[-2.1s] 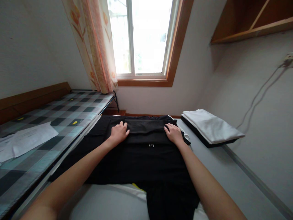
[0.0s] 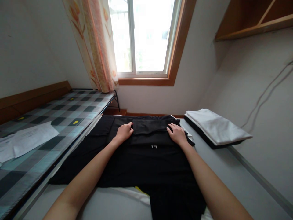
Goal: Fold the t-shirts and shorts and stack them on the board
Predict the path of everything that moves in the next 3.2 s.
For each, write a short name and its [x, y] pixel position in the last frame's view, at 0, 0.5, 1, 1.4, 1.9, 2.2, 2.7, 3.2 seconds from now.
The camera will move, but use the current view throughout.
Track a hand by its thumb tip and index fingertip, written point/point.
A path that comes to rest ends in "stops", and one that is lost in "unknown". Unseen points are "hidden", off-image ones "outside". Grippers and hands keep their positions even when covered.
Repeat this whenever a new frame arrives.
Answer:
left hand: [131, 129]/[133, 125] [133, 127]/[127, 120] [131, 128]/[130, 122] [133, 130]/[130, 122] [132, 128]/[130, 127] [130, 128]/[130, 129] [133, 125]/[133, 128] [132, 128]/[126, 118]

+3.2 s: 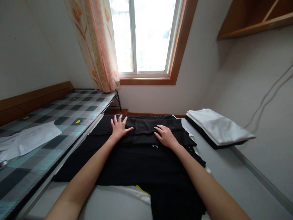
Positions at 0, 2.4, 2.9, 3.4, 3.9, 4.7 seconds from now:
black shorts: [147, 131] [149, 131] [150, 130] [150, 131] [147, 130] [141, 132]
left hand: [133, 128]/[127, 118] [134, 128]/[131, 122] [140, 131]/[142, 125] [159, 138]/[160, 128] [171, 139]/[171, 131] [147, 123]/[147, 119]

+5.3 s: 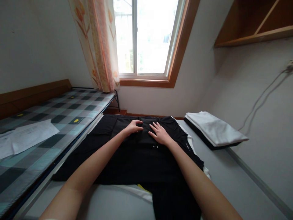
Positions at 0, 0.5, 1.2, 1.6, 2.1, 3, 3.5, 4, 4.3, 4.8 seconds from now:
left hand: [143, 128]/[143, 122] [138, 130]/[134, 126] [135, 128]/[136, 128] [136, 125]/[137, 127] [142, 128]/[142, 122] [116, 118]/[118, 116] [125, 122]/[122, 118] [140, 129]/[140, 121] [144, 136]/[144, 125] [143, 134]/[143, 125]

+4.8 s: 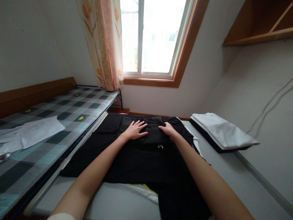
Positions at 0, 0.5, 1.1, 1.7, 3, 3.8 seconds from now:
black shorts: [147, 133] [167, 130] [157, 131] stops
left hand: [148, 134]/[148, 124] [153, 137]/[155, 131] [148, 125]/[149, 124] [151, 129]/[148, 121] [151, 132]/[154, 126] [156, 139]/[151, 126]
right hand: [159, 126]/[159, 124] [187, 124]/[186, 122] [158, 130]/[156, 126] [165, 140]/[160, 131] [160, 138]/[158, 131] [156, 125]/[156, 121]

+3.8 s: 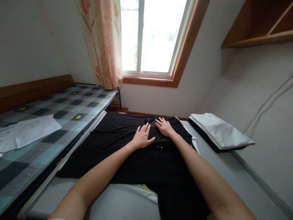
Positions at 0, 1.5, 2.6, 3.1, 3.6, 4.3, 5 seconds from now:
black shorts: [157, 130] [176, 132] [212, 113] hidden hidden [222, 126] [222, 126]
left hand: [155, 138]/[151, 125] [153, 134]/[151, 131] [151, 136]/[151, 132] [151, 136]/[151, 132] [151, 136]/[151, 131] [151, 137]/[151, 130] [129, 140]/[130, 130]
right hand: [155, 124]/[155, 121] [191, 130]/[193, 131] [225, 107]/[222, 103] unknown

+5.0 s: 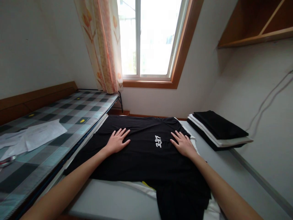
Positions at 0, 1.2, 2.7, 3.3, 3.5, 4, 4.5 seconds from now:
black LIFE t-shirt: [142, 150] [146, 134] [146, 129] stops
white t-shirt with yellow print: [148, 188] [148, 154] [149, 141] stops
left hand: [130, 141]/[130, 131] [124, 124]/[122, 119] [121, 124]/[118, 120] [120, 138]/[120, 134] [118, 135]/[120, 135] [110, 137]/[115, 137] [97, 132]/[102, 132]
right hand: [171, 140]/[171, 133] [168, 125]/[169, 122] [171, 129]/[173, 125] [174, 135]/[175, 131] [174, 137]/[176, 133] [174, 133]/[175, 128] [176, 134]/[177, 128]

